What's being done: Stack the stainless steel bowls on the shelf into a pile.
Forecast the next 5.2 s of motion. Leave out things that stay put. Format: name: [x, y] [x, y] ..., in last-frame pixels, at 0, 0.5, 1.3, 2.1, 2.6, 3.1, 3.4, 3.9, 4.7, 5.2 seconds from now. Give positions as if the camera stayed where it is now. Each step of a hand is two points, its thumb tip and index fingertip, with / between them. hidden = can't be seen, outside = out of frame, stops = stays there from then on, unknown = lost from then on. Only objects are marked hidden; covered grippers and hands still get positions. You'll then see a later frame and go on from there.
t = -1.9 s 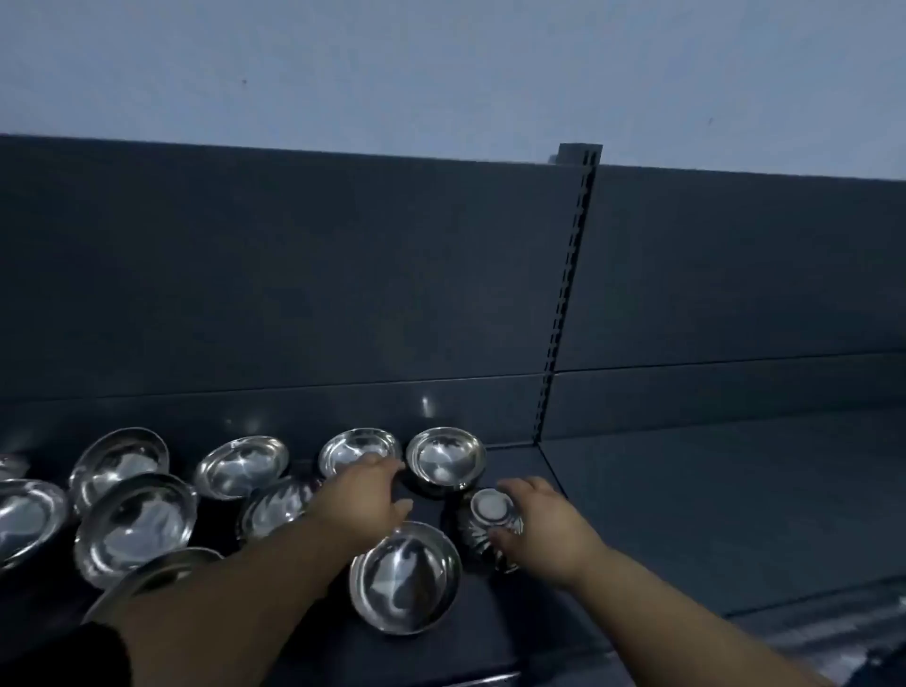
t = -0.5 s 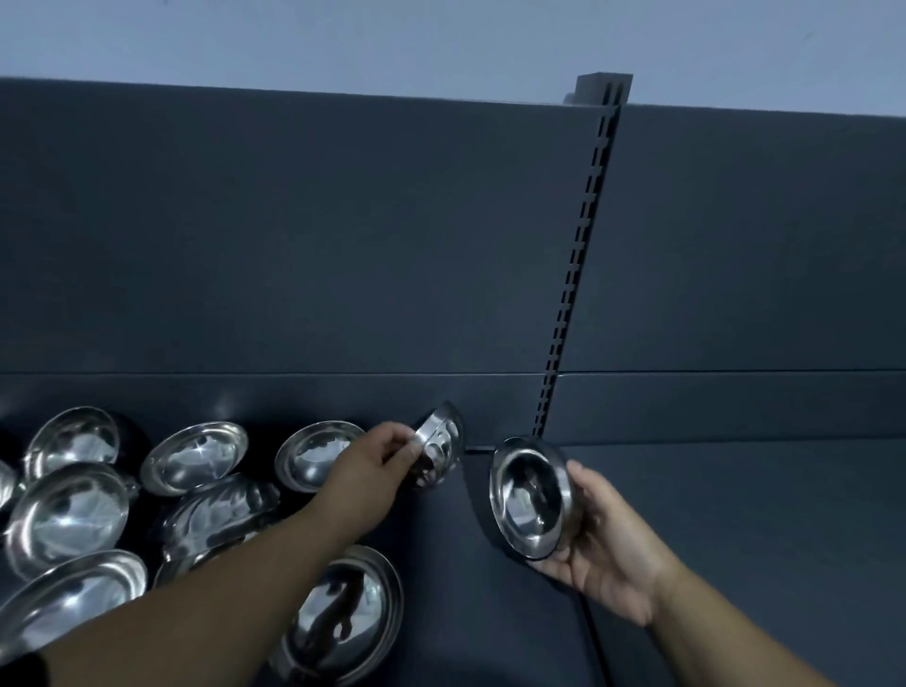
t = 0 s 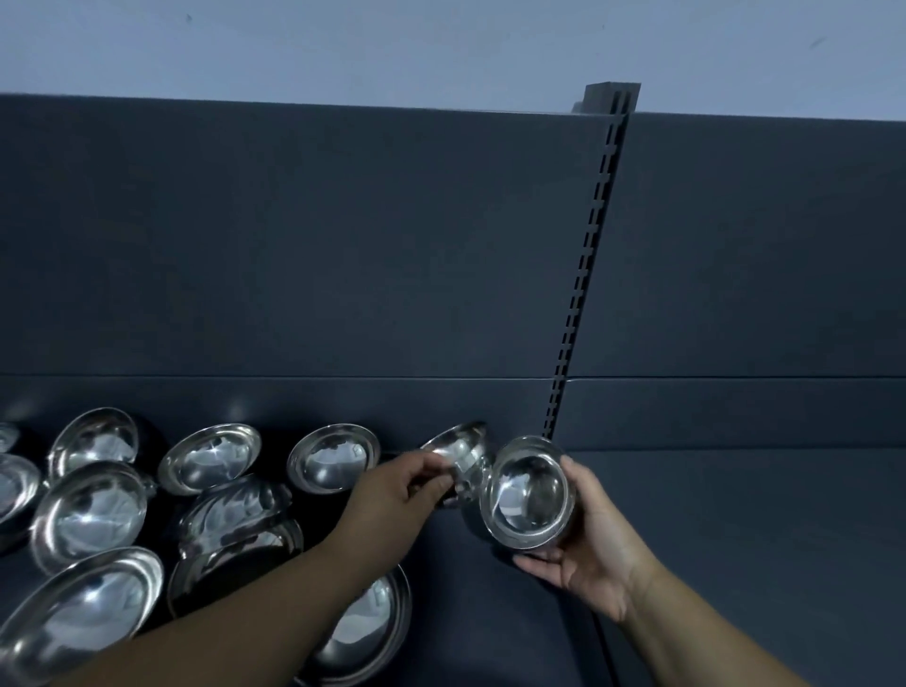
patterned steel bowl: [528, 494] [498, 537] [483, 521] [480, 512] stops
stainless steel bowl: [459, 460] [478, 492] [484, 476] [482, 492] stops
stainless steel bowl: [354, 623] [354, 623] [354, 623] [350, 613] [356, 601] [384, 510] [481, 453] [495, 477] [486, 490] [484, 479]
patterned steel bowl: [232, 513] [232, 513] [232, 513] [258, 509] [258, 501] [239, 457] [335, 428] [452, 432] [485, 447] [485, 449]
left hand: [447, 480]/[456, 473] [470, 537]/[482, 523] [443, 507]/[458, 480] [258, 532]/[253, 462] [254, 533]/[256, 456] [245, 479]/[228, 425] [306, 406]/[292, 388] [407, 419]/[426, 430] [443, 435]/[440, 436] [432, 522]/[410, 480]
right hand: [555, 460]/[518, 490] [523, 474]/[509, 487] [522, 485]/[524, 463] [383, 569]/[359, 562] [392, 574]/[384, 584] [423, 494]/[417, 505] [519, 444]/[516, 458] [524, 449]/[527, 472] [530, 454]/[529, 431] [500, 556]/[498, 538]

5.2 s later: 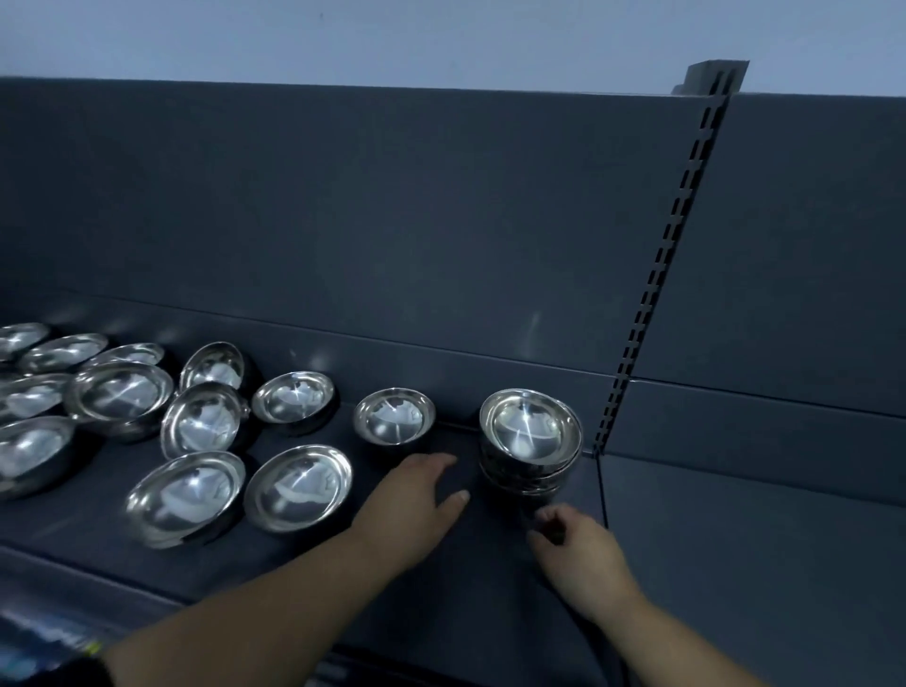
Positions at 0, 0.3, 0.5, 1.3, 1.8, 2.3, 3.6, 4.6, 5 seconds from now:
stainless steel bowl: [299, 489] [299, 489] [299, 489] [315, 460] [264, 431] [254, 443] [231, 494] stops
stainless steel bowl: [185, 497] [185, 497] [187, 492] [248, 479] [263, 477] [260, 507] [260, 507] [260, 507] [248, 509]
stainless steel bowl: [394, 418] [394, 418] [394, 418] [394, 418] [394, 418] [394, 418] [244, 448] [226, 476] [225, 482]
stainless steel bowl: [202, 422] [202, 422] [202, 422] [202, 422] [202, 422] [202, 422] [212, 426] [246, 421] [256, 438]
left hand: [466, 485]/[453, 445] [336, 493]/[330, 447] [179, 520]/[179, 470] [178, 487]/[180, 471] [193, 449]/[206, 453] [212, 436]/[212, 444] [173, 434]/[177, 427] [193, 423]/[204, 421] [215, 435]/[240, 431]
right hand: [528, 536]/[531, 520] [417, 533]/[431, 502] [305, 530]/[328, 487] [298, 493]/[294, 483] [265, 479]/[248, 458] [298, 444]/[324, 410] [287, 448]/[297, 414] [296, 422]/[298, 448] [229, 506]/[302, 432]

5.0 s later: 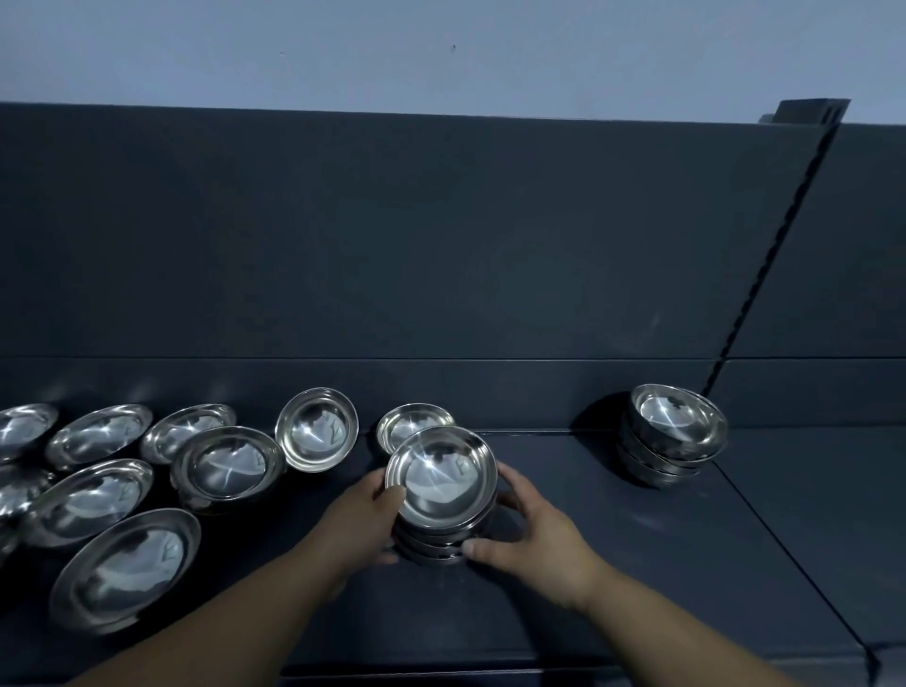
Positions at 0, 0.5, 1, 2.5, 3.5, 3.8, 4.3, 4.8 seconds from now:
stainless steel bowl: [437, 543] [556, 518] [592, 489] stops
stainless steel bowl: [436, 555] [550, 528] [590, 502] stops
stainless steel bowl: [439, 530] [558, 506] [594, 476] stops
stainless steel bowl: [440, 479] [563, 455] [592, 433] stops
stainless steel bowl: [226, 463] [226, 463] [226, 463] [203, 470] [148, 481] [97, 532] [115, 536] [115, 536]
stainless steel bowl: [244, 485] [244, 485] [244, 485] [244, 485] [244, 485] [244, 485] [244, 485] [234, 462]
stainless steel bowl: hidden hidden hidden outside [81, 564] [84, 596] stops
left hand: [401, 485]/[415, 475] [547, 491]/[522, 453] [548, 514]/[506, 466] outside [38, 618]/[77, 588] [13, 532]/[41, 534] [34, 547]/[62, 550] [46, 553]/[72, 547]
right hand: [465, 552]/[490, 462] [586, 521]/[604, 446] [609, 542]/[608, 525] [207, 506]/[206, 496] [177, 522]/[158, 511] [121, 563]/[109, 553] [248, 481]/[291, 457] [259, 476]/[269, 462]

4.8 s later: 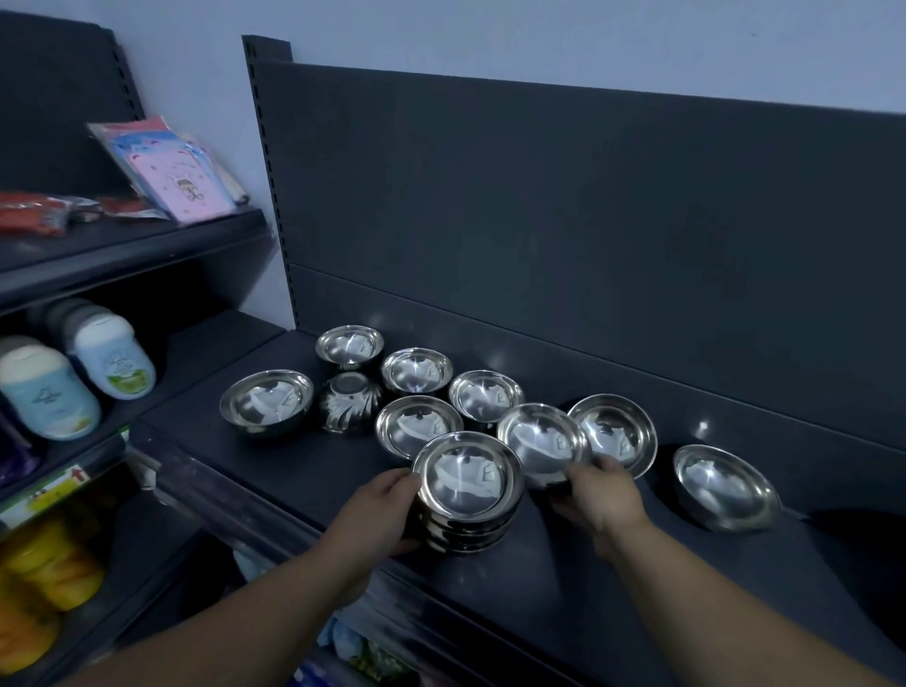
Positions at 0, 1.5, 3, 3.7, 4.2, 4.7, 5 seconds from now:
stainless steel bowl: [467, 477] [471, 525] [884, 674] stops
stainless steel bowl: [542, 443] [483, 473] outside stops
stainless steel bowl: [463, 543] [467, 547] outside stops
stainless steel bowl: [464, 527] [467, 537] [867, 685] stops
left hand: [422, 470]/[427, 469] [445, 472]/[445, 454] [791, 647]/[737, 583] [513, 522]/[512, 466] [565, 454]/[550, 404] [575, 438]/[565, 436] [562, 450]/[561, 451]
right hand: [563, 466]/[567, 454] [475, 543]/[534, 461] outside [631, 564]/[655, 525] [665, 496]/[699, 461] [695, 503]/[681, 487] [692, 509]/[672, 495]

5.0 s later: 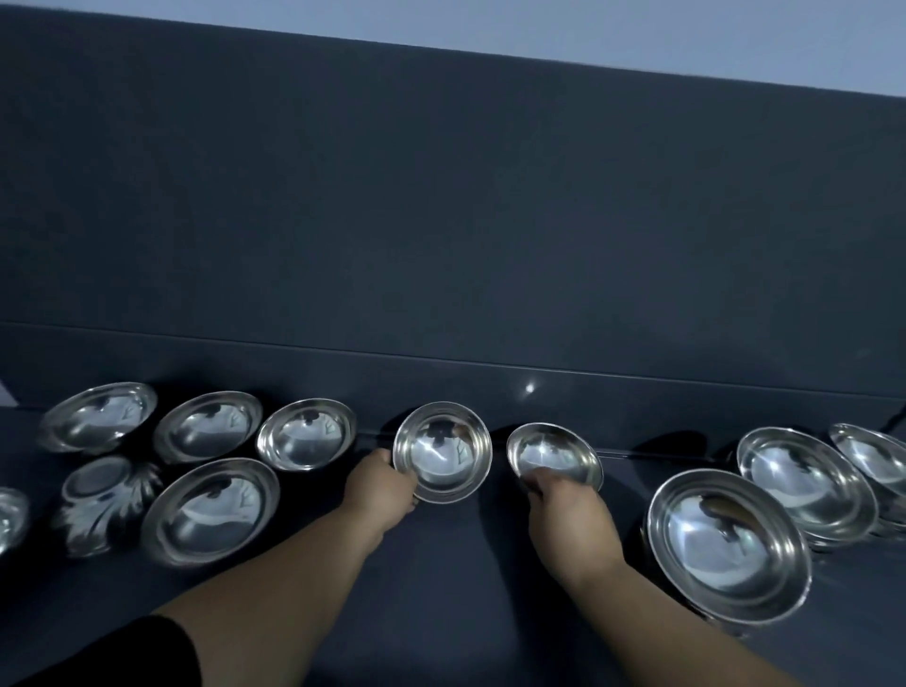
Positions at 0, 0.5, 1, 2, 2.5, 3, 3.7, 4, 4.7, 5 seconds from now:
stainless steel bowl: [553, 459] [382, 486] [254, 562] [31, 666] [31, 666] [31, 666] [31, 666] [39, 648] [407, 620] [509, 549]
stainless steel bowl: [442, 452] [265, 577] outside outside outside outside outside outside [398, 642] [507, 562]
stainless steel bowl: [211, 511] [211, 511] [211, 511] [276, 522] [214, 529] [204, 545] [204, 545] [200, 570] [425, 583] [508, 529]
stainless steel bowl: [306, 435] [306, 435] [306, 435] [306, 435] [306, 435] [309, 434] [259, 481] [268, 489] [452, 499] [508, 463]
left hand: [408, 469]/[408, 469] [319, 551]/[325, 548] [210, 535]/[232, 554] [237, 519]/[241, 528] [164, 508]/[174, 512] [190, 542]/[196, 511] [153, 490]/[208, 484] [170, 505]/[198, 479] [407, 539]/[406, 508] [479, 495]/[475, 479]
right hand: [540, 493]/[521, 483] [413, 535]/[394, 512] [358, 617]/[330, 603] [370, 512]/[368, 493] [327, 474]/[351, 458] [324, 455]/[319, 462] [292, 472]/[292, 469] [291, 480]/[303, 473] [449, 564]/[487, 513] [532, 536]/[569, 479]

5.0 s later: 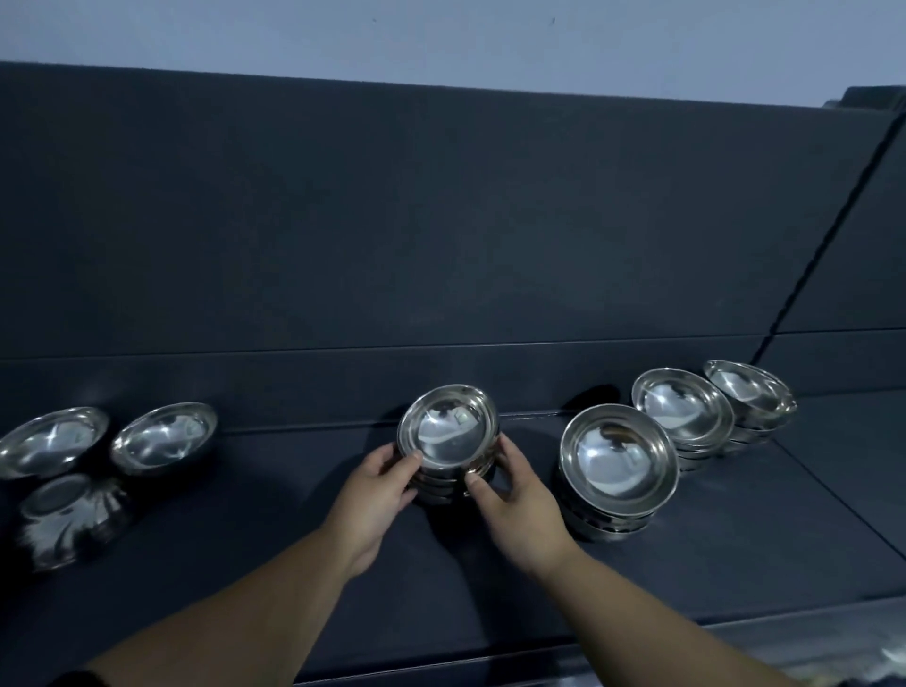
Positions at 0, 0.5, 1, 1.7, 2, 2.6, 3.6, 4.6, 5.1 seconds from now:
stainless steel bowl: [446, 489] [462, 468] [462, 468] hidden hidden hidden hidden hidden hidden
stainless steel bowl: [444, 499] [463, 480] [463, 480] hidden hidden hidden hidden hidden hidden
stainless steel bowl: [447, 477] [462, 455] [462, 455] hidden hidden hidden hidden hidden hidden
stainless steel bowl: [449, 429] [459, 411] [459, 411] [459, 411] [459, 411] hidden hidden hidden hidden
stainless steel bowl: [164, 438] [164, 438] [164, 438] [164, 438] [164, 438] [164, 438] [164, 438] [187, 438] [78, 429]
patterned steel bowl: [71, 520] [71, 520] [71, 520] [71, 520] [67, 513] [74, 528] outside outside outside
left hand: [421, 454]/[419, 445] [401, 524]/[375, 486] [162, 573]/[135, 524] outside outside outside outside outside outside
right hand: [467, 479]/[496, 431] [458, 536]/[465, 504] [262, 557]/[276, 500] outside/[25, 484] [2, 562]/[43, 480] [5, 592]/[46, 479] outside [164, 458]/[235, 440] [81, 440]/[94, 422]

